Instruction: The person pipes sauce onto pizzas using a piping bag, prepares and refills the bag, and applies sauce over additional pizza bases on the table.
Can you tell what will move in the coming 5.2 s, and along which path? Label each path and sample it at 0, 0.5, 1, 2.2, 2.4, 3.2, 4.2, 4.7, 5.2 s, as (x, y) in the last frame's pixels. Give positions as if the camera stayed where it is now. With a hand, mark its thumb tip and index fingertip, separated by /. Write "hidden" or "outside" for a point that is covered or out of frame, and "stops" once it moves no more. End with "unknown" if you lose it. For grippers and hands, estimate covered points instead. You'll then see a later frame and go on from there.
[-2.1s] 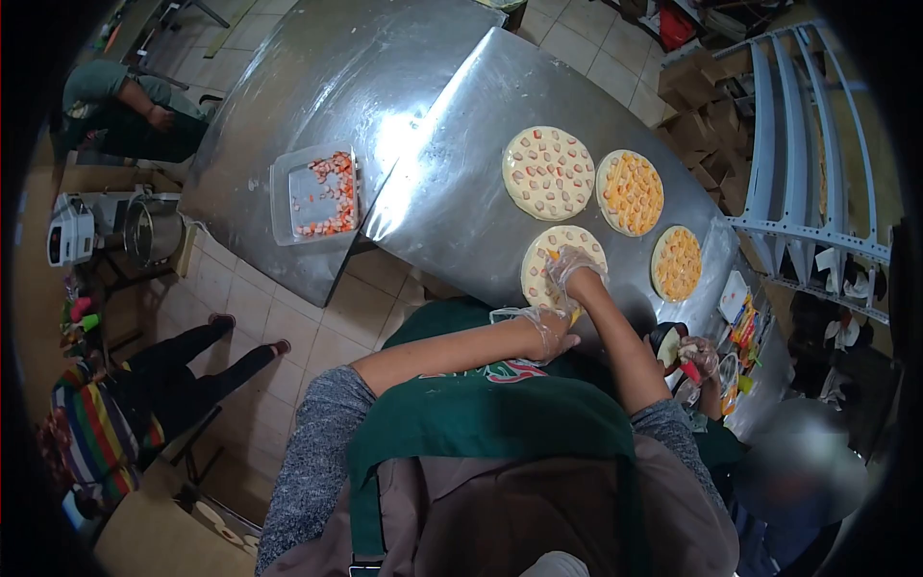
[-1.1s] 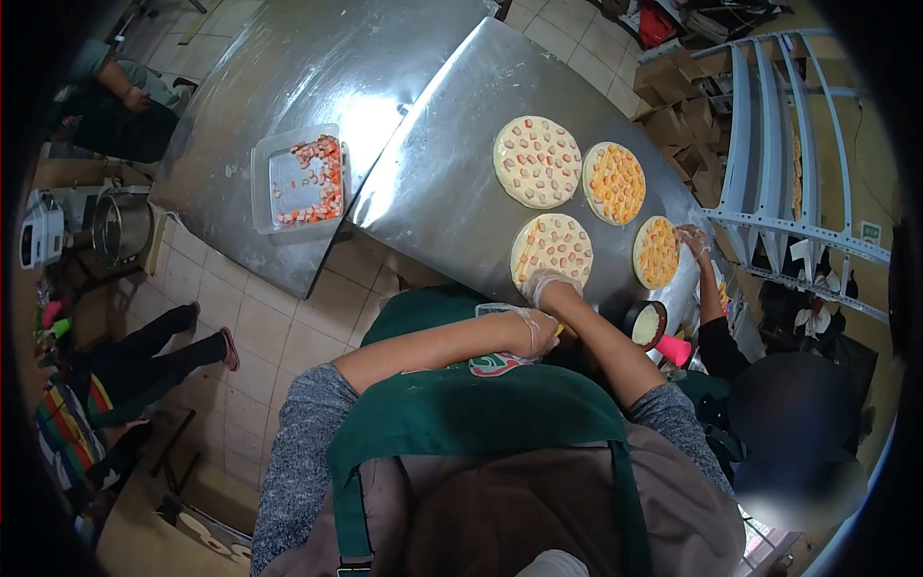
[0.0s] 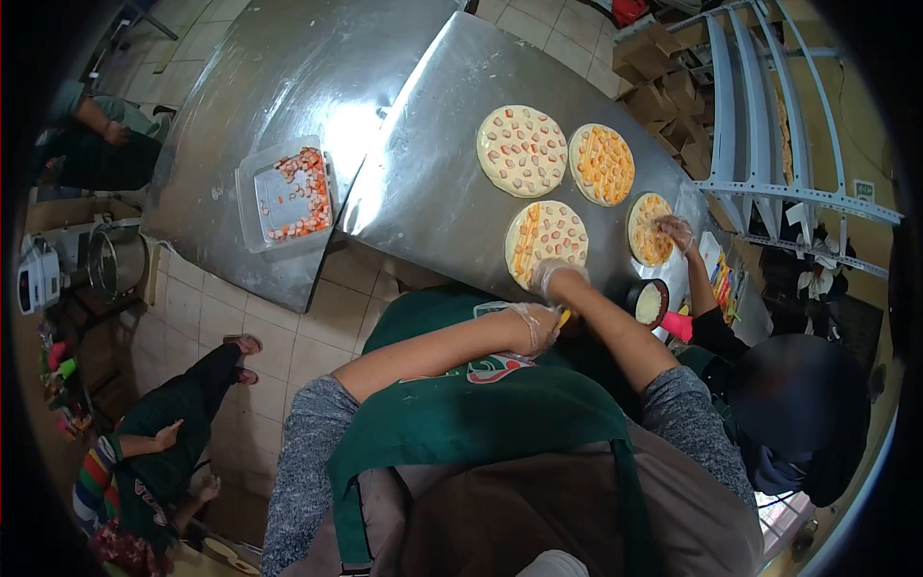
clear piping bag with orange sauce: (564, 316) (567, 324) (573, 322) (582, 327) (595, 286) (593, 312) (601, 297) (604, 300) (602, 310)
left hand: (556, 333)/(545, 332) (555, 340)/(544, 340) (559, 340)/(553, 334) (555, 347)/(571, 332) (583, 311)/(584, 295) (577, 330)/(587, 310) (591, 315)/(592, 300) (591, 318)/(588, 309) (591, 330)/(590, 319)
right hand: (544, 290)/(545, 274) (548, 300)/(553, 287) (555, 301)/(556, 291) (569, 314)/(568, 302) (573, 260)/(582, 254) (584, 291)/(584, 284) (591, 273)/(592, 268) (592, 266)/(596, 267) (586, 276)/(590, 279)

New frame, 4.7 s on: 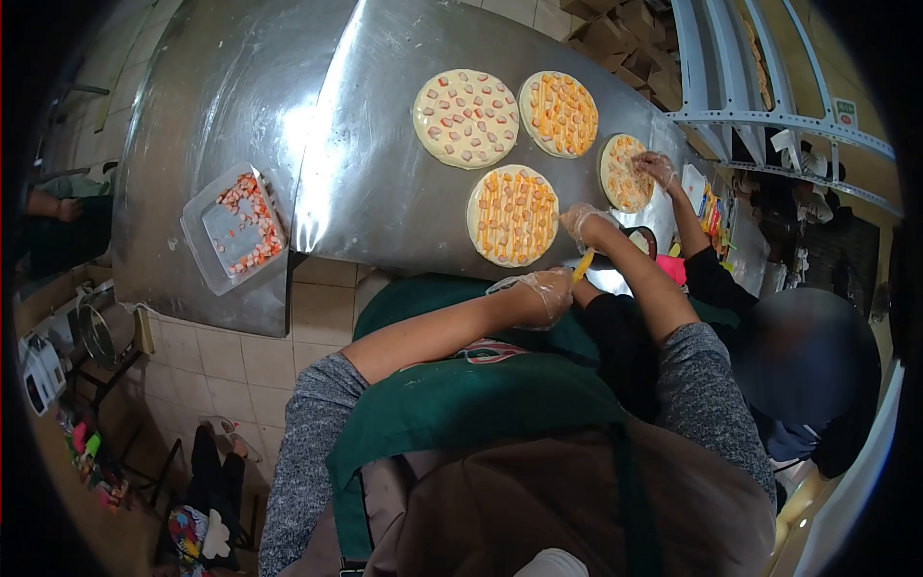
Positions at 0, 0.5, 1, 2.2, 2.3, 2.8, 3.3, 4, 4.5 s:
clear piping bag with orange sauce: (583, 265) (583, 276) (556, 286) (557, 270) (547, 252) (521, 243) (336, 420) (234, 456) (166, 353)
pink plastic cup: (672, 268) (672, 268) (672, 268) (672, 268) (672, 268) (682, 229) (374, 197) (239, 349) (199, 254)
left hand: (568, 293)/(565, 283) (571, 305)/(569, 293) (547, 328)/(541, 319) (530, 314)/(539, 293) (530, 299)/(537, 283) (502, 311)/(501, 276) (353, 473)/(351, 434) (241, 470)/(244, 452) (169, 368)/(178, 358)
right hand: (567, 227)/(571, 226) (562, 238)/(566, 239) (510, 220)/(519, 223) (699, 212)/(698, 219) (699, 237)/(700, 238) (700, 203)/(711, 194) (394, 231)/(387, 226) (242, 412)/(240, 405) (172, 315)/(175, 307)

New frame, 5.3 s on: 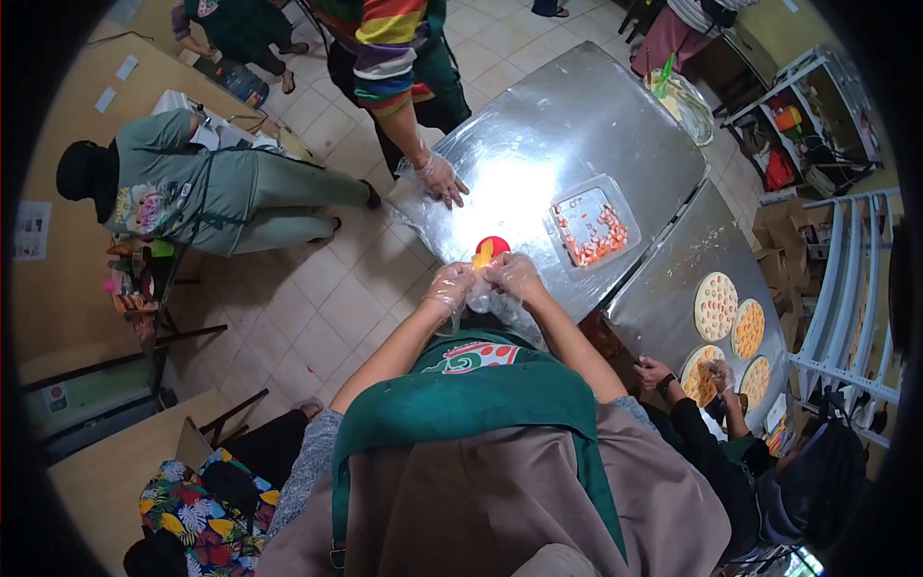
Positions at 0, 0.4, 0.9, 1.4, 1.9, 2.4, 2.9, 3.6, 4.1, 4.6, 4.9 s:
clear piping bag with orange sauce: (483, 265) (486, 264) (497, 272) (498, 319) (480, 328) (480, 319) (481, 292) (304, 328) (191, 416) (162, 426) (165, 443)
pink plastic cup: (493, 250) (493, 250) (493, 250) (493, 250) (493, 250) (493, 250) (484, 286) (343, 309) (216, 400) (175, 419) (174, 443)
left hand: (474, 276)/(475, 273) (474, 262)/(474, 262) (465, 278)/(458, 268) (467, 323)/(477, 318) (469, 343)/(462, 318) (446, 334)/(462, 311) (457, 302)/(463, 274) (289, 366)/(278, 340) (193, 439)/(184, 439) (151, 442)/(162, 437) (158, 453)/(163, 446)
right hand: (486, 272)/(488, 271) (506, 260)/(517, 251) (534, 271)/(540, 265) (681, 440)/(682, 416) (498, 344)/(502, 336) (518, 332)/(502, 308) (488, 306)/(492, 278) (312, 363)/(294, 301) (194, 432)/(174, 399) (161, 427)/(149, 416) (148, 431)/(143, 428)

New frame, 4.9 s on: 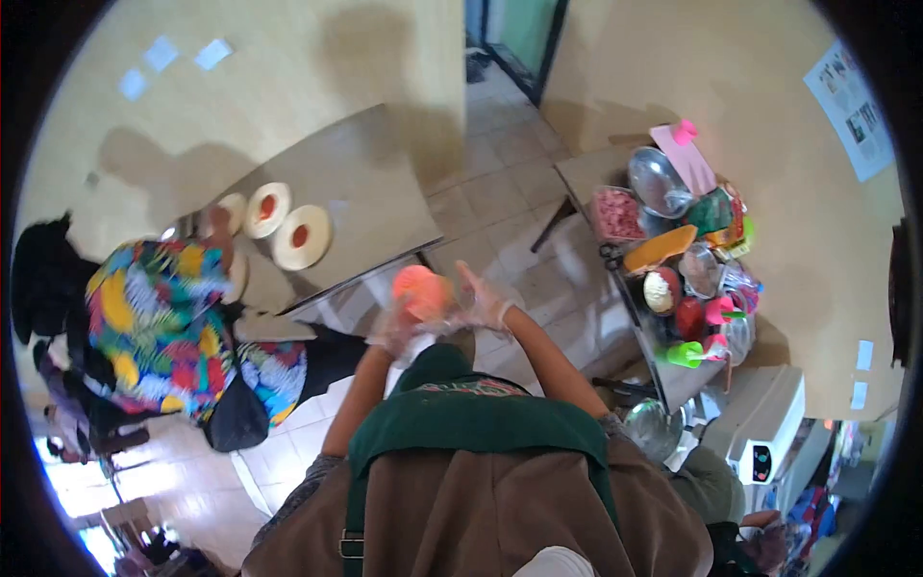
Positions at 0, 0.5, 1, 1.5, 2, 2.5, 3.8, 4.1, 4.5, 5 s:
clear piping bag with orange sauce: (423, 296) (378, 222) stops
pink plastic cup: (418, 293) (371, 213) stops
large pouch of orange sauce: (659, 250) (657, 244) (676, 239) (543, 129) (417, 185) (401, 205) (393, 203) (391, 207) (391, 211) (380, 205)
left hand: (407, 297)/(418, 289) (366, 208)/(376, 212) (358, 208)/(349, 229) (492, 142)/(466, 110) (410, 177)/(411, 179) (371, 196)/(381, 201) (366, 205)/(376, 212) (360, 203)/(373, 212) (362, 209)/(378, 216) (371, 210)/(374, 213)
right hand: (457, 313)/(467, 263) (677, 224)/(685, 229) (697, 214)/(701, 217) (540, 106)/(538, 109) (384, 152)/(386, 153) (374, 188)/(368, 192) (359, 194)/(364, 197) (365, 201)/(367, 204) (363, 203)/(370, 204) (353, 200)/(360, 201)

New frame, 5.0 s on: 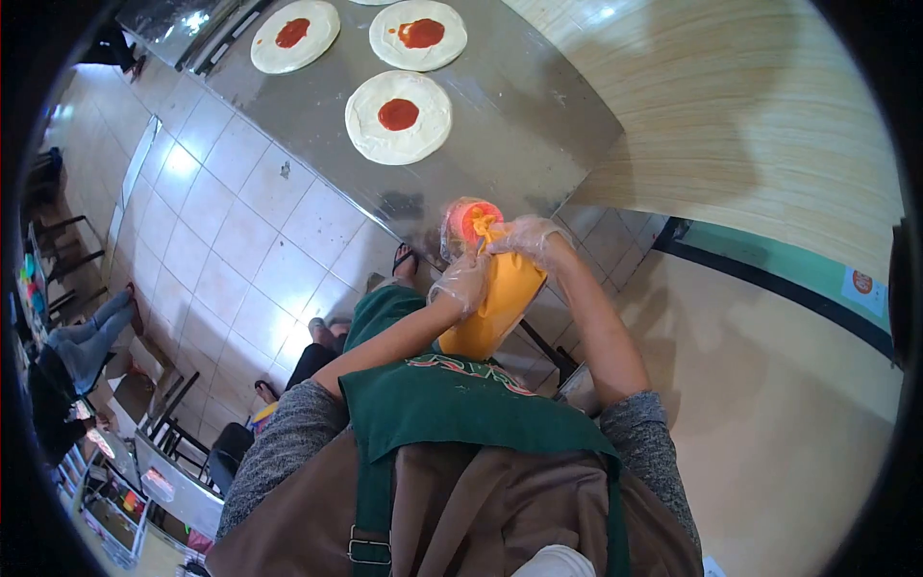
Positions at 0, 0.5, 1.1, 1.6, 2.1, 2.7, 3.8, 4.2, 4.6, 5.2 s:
clear piping bag with orange sauce: (475, 224) (475, 224) (475, 224) (475, 224) (475, 224) (476, 227) (498, 224) (512, 244) (509, 252) (382, 244)
large pouch of orange sauce: (495, 294) (556, 314) (757, 535) (678, 476) (674, 469) (670, 468) (670, 468) (670, 468) (670, 468) hidden
left hand: (483, 266)/(480, 257) (486, 280)/(483, 267) (636, 350)/(624, 332) (623, 344)/(614, 332) (566, 307)/(557, 290) (448, 230)/(445, 237) (448, 207)/(441, 207) (448, 224)/(443, 222) (414, 221)/(420, 216) (378, 259)/(356, 209)
right hand: (488, 247)/(491, 242) (517, 249)/(525, 263) (693, 442)/(683, 434) (648, 447)/(642, 446) (660, 441)/(659, 444) (505, 239)/(507, 239) (562, 242)/(562, 239) (584, 255)/(585, 249) (596, 241)/(593, 241) (472, 274)/(450, 229)

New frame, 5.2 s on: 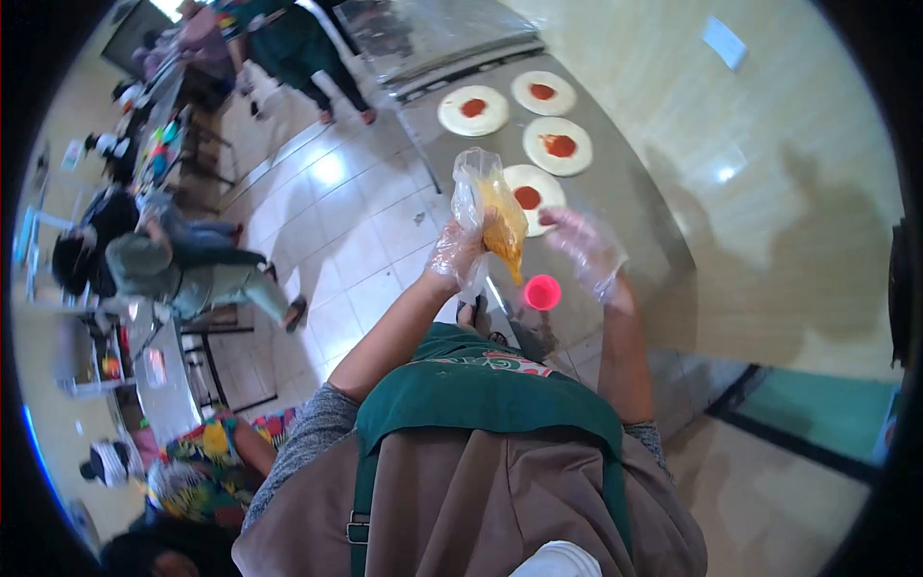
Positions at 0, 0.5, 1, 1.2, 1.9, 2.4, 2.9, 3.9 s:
clear piping bag with orange sauce: (498, 224) (313, 268) (186, 267) (166, 271) (129, 352) (110, 354) (109, 333) (110, 349)
left hand: (497, 215)/(492, 200) (306, 253)/(324, 247) (169, 255)/(180, 250) (148, 267)/(154, 265) (123, 364)/(122, 360) (100, 357)/(105, 354) (102, 335)/(99, 336) (109, 346)/(110, 346)
right hand: (543, 242)/(539, 221) (310, 278)/(306, 280) (177, 268)/(182, 272) (158, 273)/(164, 272) (128, 350)/(132, 348) (115, 355)/(120, 350) (118, 345)/(119, 348) (124, 299)/(129, 295)

